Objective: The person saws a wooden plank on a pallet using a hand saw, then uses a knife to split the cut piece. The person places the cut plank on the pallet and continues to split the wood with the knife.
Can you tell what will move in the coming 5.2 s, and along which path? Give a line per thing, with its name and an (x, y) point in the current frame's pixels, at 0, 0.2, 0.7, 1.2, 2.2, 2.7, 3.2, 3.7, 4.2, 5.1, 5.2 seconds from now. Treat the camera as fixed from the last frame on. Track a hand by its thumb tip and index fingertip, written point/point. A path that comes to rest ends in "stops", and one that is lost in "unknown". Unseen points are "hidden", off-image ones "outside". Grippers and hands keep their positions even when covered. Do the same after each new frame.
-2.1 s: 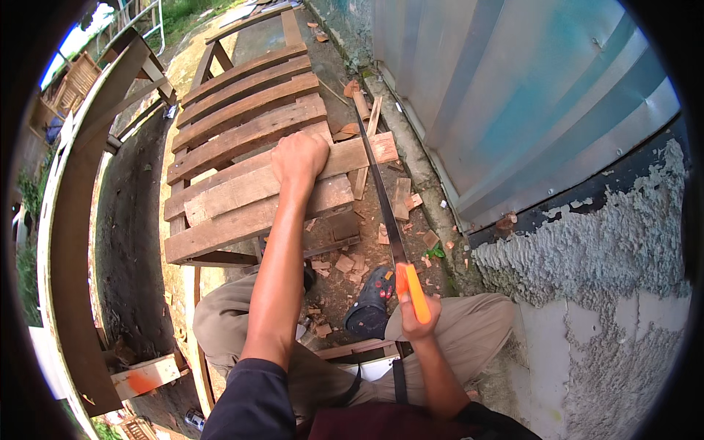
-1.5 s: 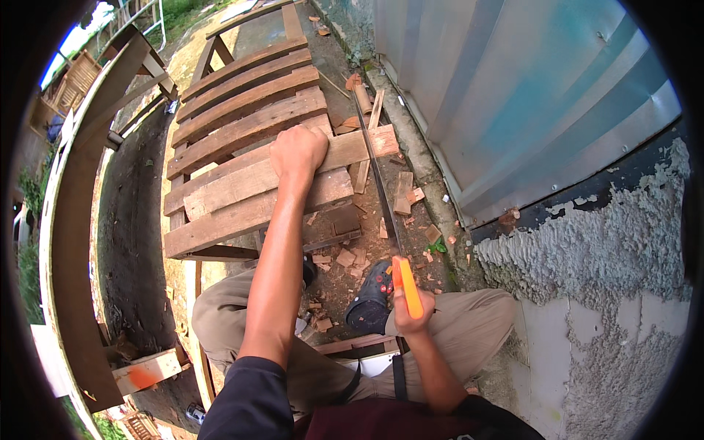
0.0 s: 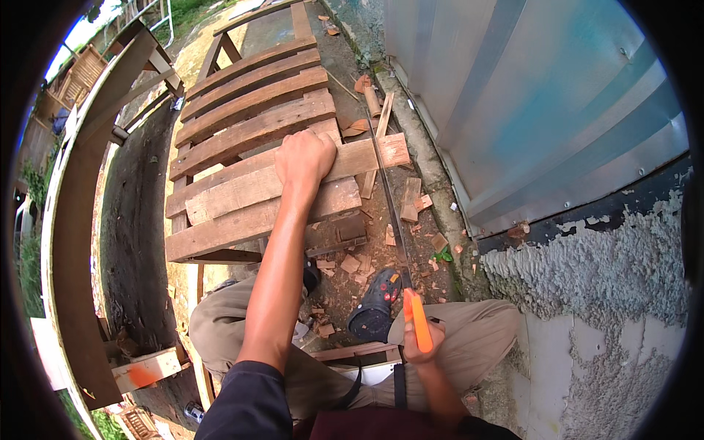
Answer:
hand saw with orange handle: (395, 225) (399, 217) (400, 256) (401, 264) (389, 187) (384, 147) (384, 157) (388, 190) (386, 225) (386, 225) (393, 253)
notched wooden plank: (290, 176) (296, 175) (298, 175) (296, 174) (289, 176) (295, 173) (303, 170) (302, 167) (301, 171) stops
right hand: (411, 326)/(409, 327) (412, 303)/(410, 307) (413, 345)/(413, 345) (411, 353)/(411, 351) (397, 253)/(397, 259) (392, 210)/(392, 219) (389, 220)/(389, 224) (392, 254)/(394, 257) (401, 312)/(402, 312) (396, 308)/(398, 307) (407, 349)/(408, 347)

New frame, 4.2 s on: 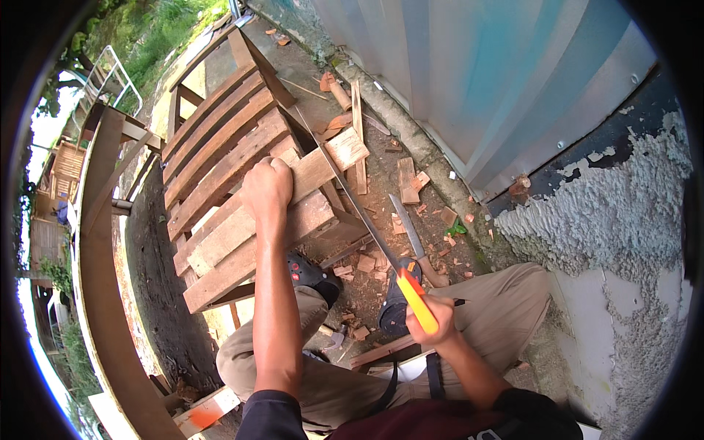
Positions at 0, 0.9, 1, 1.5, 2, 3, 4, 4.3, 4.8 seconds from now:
hand saw with orange handle: (368, 224) (370, 224) (390, 248) (385, 228) (373, 208) (469, 259) (451, 249) (399, 249) (388, 244)
notched wooden plank: (274, 198) (271, 200) (271, 200) (269, 204) (268, 203) (264, 203) (257, 208) (256, 204) (263, 200)
left hand: (271, 161)/(270, 166) (270, 163)/(268, 171) (272, 161)/(270, 169) (274, 160)/(275, 167) (275, 157)/(276, 167) (297, 155)/(284, 151) (329, 172)/(291, 152) (332, 170)/(291, 151) (294, 143)/(292, 150)
right hand: (409, 309)/(410, 308) (404, 305)/(406, 303) (428, 342)/(429, 339) (421, 318)/(422, 318) (409, 290)/(408, 290) (454, 336)/(462, 333) (470, 339)/(468, 318) (430, 332)/(432, 310) (422, 326)/(426, 313)

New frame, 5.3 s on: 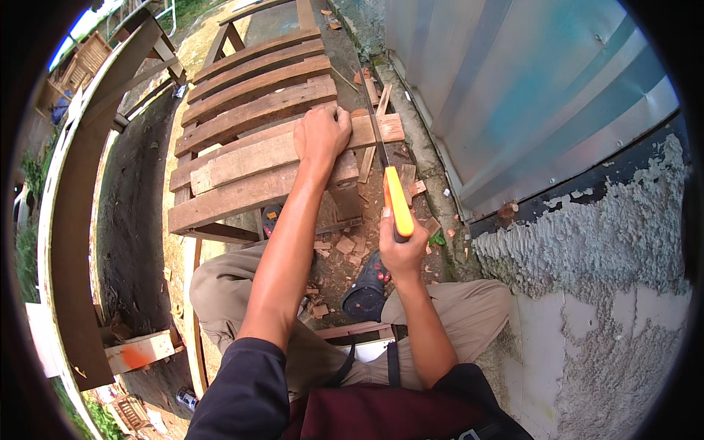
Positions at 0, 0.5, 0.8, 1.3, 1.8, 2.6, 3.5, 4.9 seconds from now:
hand saw with orange handle: (384, 154) (379, 124) (394, 238) (392, 232) (386, 204) (388, 188) (385, 191) (385, 162)
right hand: (385, 213)/(387, 215) (385, 178)/(386, 189) (407, 321)/(407, 313) (401, 312)/(403, 305) (395, 282)/(397, 277) (403, 270)/(403, 256) (397, 277)/(398, 275) (396, 226)/(395, 226)

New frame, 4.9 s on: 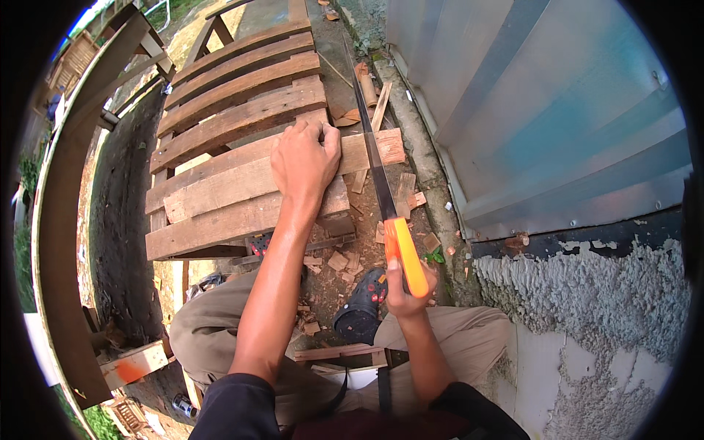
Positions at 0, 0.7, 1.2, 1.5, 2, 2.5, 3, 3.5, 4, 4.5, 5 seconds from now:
hand saw with orange handle: (382, 187) (376, 165) (372, 149) (388, 261) (387, 250) (384, 204) (376, 152) (373, 156) (370, 151) (381, 220) (379, 266)
right hand: (392, 263)/(391, 261) (379, 241)/(378, 241) (373, 227)/(376, 226) (392, 345)/(394, 339) (392, 337)/(393, 333) (392, 291)/(390, 292) (376, 223)/(378, 230) (373, 223)/(374, 232) (373, 226)/(378, 233) (394, 303)/(392, 301) (395, 354)/(399, 347)

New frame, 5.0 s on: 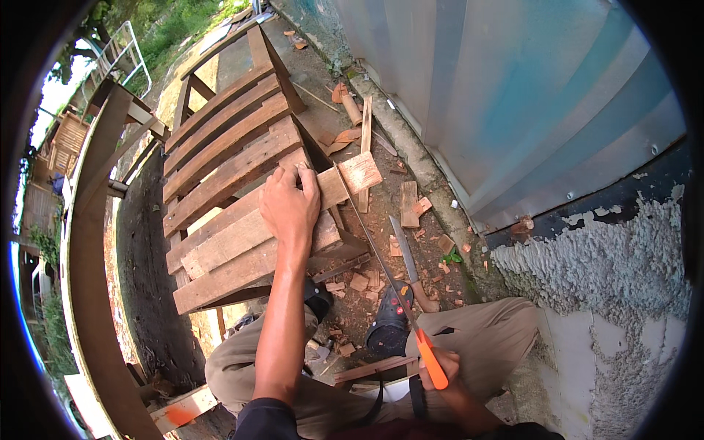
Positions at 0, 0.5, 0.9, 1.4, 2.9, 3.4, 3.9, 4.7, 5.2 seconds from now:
hand saw with orange handle: (391, 280) (385, 281) (361, 221) (342, 167) (467, 318) (445, 264) (429, 241) stops
notched wooden plank: (277, 214) (282, 216) (280, 215) (276, 217) (260, 212) (263, 229) (341, 325) (302, 334) (298, 335)
left hand: (303, 170)/(297, 176) (301, 170)/(294, 176) (301, 166)/(297, 173) (305, 167)/(302, 175) (326, 182)/(308, 157) (309, 199)/(307, 185) (328, 353)/(321, 284) (318, 345)/(274, 330) (308, 330)/(286, 326)
right hand: (420, 362)/(423, 355) (414, 364)/(418, 360) (379, 294)/(390, 293) (356, 240)/(361, 237) (457, 366)/(459, 365) (455, 308)/(460, 308) (447, 284)/(444, 274) (418, 283)/(420, 278) (412, 281)/(421, 275)

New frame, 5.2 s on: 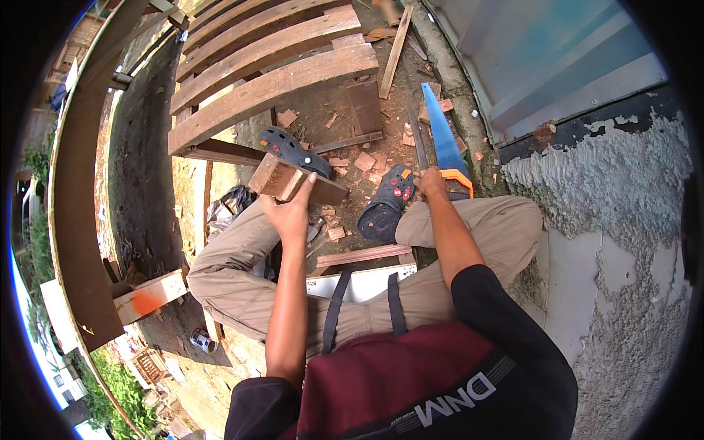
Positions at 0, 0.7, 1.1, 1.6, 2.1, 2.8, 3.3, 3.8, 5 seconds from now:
notched wooden plank: (297, 183) (303, 148) (307, 156) (307, 159) (315, 160) (328, 175) (334, 177) (341, 171) (345, 183)
long knife with wooden handle: (421, 154) (342, 154) (223, 201) (206, 204) (203, 211) (188, 217) (206, 226) (193, 227) (229, 234)
left hand: (311, 177)/(286, 171) (328, 161)/(282, 137) (330, 172)/(291, 146) (329, 180)/(293, 154) (334, 185)/(302, 154) (340, 196)/(313, 164) (339, 204)/(316, 167) (342, 192)/(312, 152) (344, 203)/(327, 170)
right hand: (416, 179)/(425, 177) (394, 175)/(401, 172) (318, 203)/(328, 186) (309, 207)/(318, 188) (315, 213)/(324, 190) (331, 226)/(340, 205) (337, 230)/(344, 216) (342, 235)/(349, 222) (353, 240)/(362, 234)

